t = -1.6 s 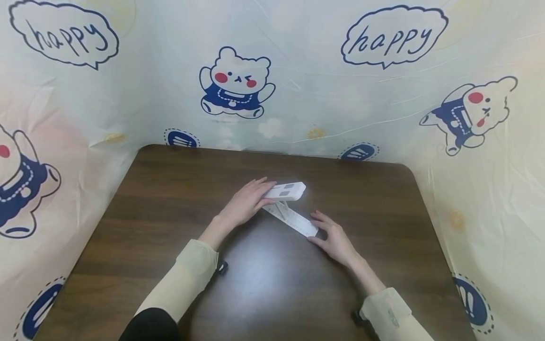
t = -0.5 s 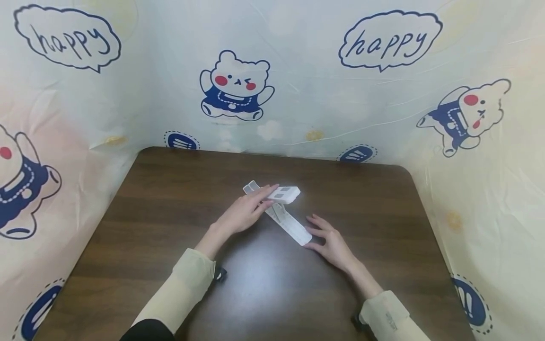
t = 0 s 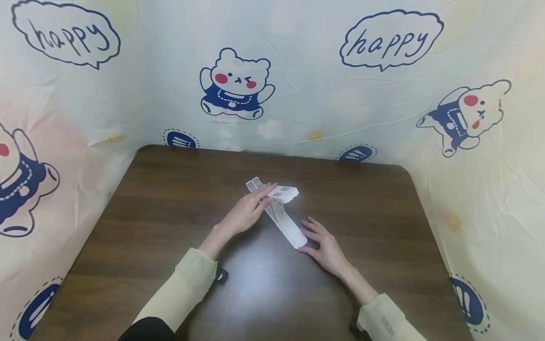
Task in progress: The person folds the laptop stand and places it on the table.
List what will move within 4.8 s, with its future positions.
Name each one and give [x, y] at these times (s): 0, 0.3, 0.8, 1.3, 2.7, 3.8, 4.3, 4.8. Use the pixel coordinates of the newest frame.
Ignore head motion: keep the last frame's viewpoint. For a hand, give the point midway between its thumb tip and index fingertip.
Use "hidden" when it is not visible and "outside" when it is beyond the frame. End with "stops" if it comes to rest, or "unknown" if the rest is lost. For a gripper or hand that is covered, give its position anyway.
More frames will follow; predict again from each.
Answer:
left hand: [266, 192] [261, 193] [262, 190] [253, 189] [258, 189] stops
right hand: [291, 240] [289, 239] [284, 243] [282, 237] [276, 240] [271, 241] [269, 239] unknown

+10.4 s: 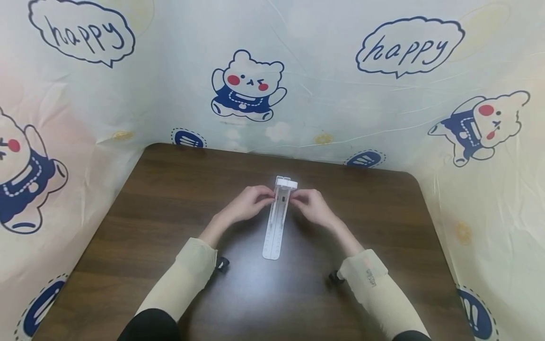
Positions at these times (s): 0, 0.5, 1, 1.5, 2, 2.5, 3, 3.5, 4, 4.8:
left hand: [267, 199] [266, 197] [269, 197] [267, 187] [269, 187] [266, 190] [269, 194] [268, 195] [269, 192] [268, 188]
right hand: [281, 200] [280, 202] [278, 198] [280, 191] stops

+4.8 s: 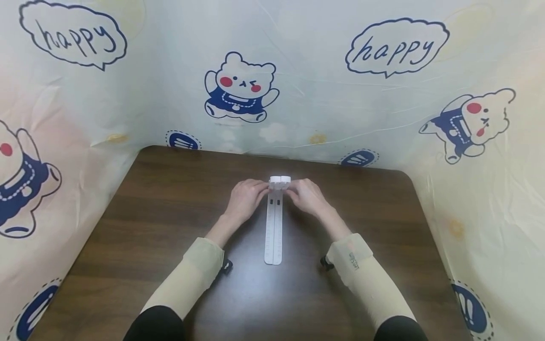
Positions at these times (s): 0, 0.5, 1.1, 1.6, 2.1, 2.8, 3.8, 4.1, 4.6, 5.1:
left hand: [262, 188] [262, 189] [263, 193] [263, 197] [261, 201] [262, 209] [262, 218] [263, 216] [264, 217] [266, 225]
right hand: [276, 190] [277, 194] [277, 194] [274, 199] [274, 204] [276, 211] [273, 217] [272, 216] [273, 216] [277, 223]

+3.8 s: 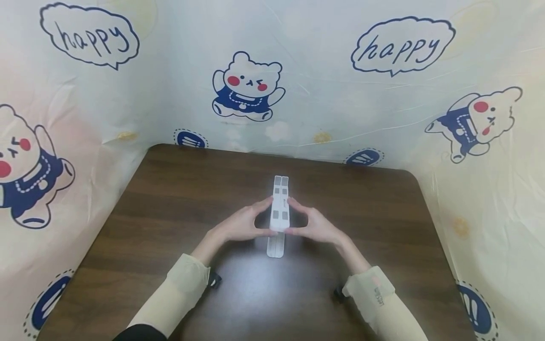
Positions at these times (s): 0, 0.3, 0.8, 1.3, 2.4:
left hand: [267, 215] [268, 213] [270, 214] [271, 222] [272, 231]
right hand: [278, 214] [278, 213] [278, 213] [282, 220] [281, 228]

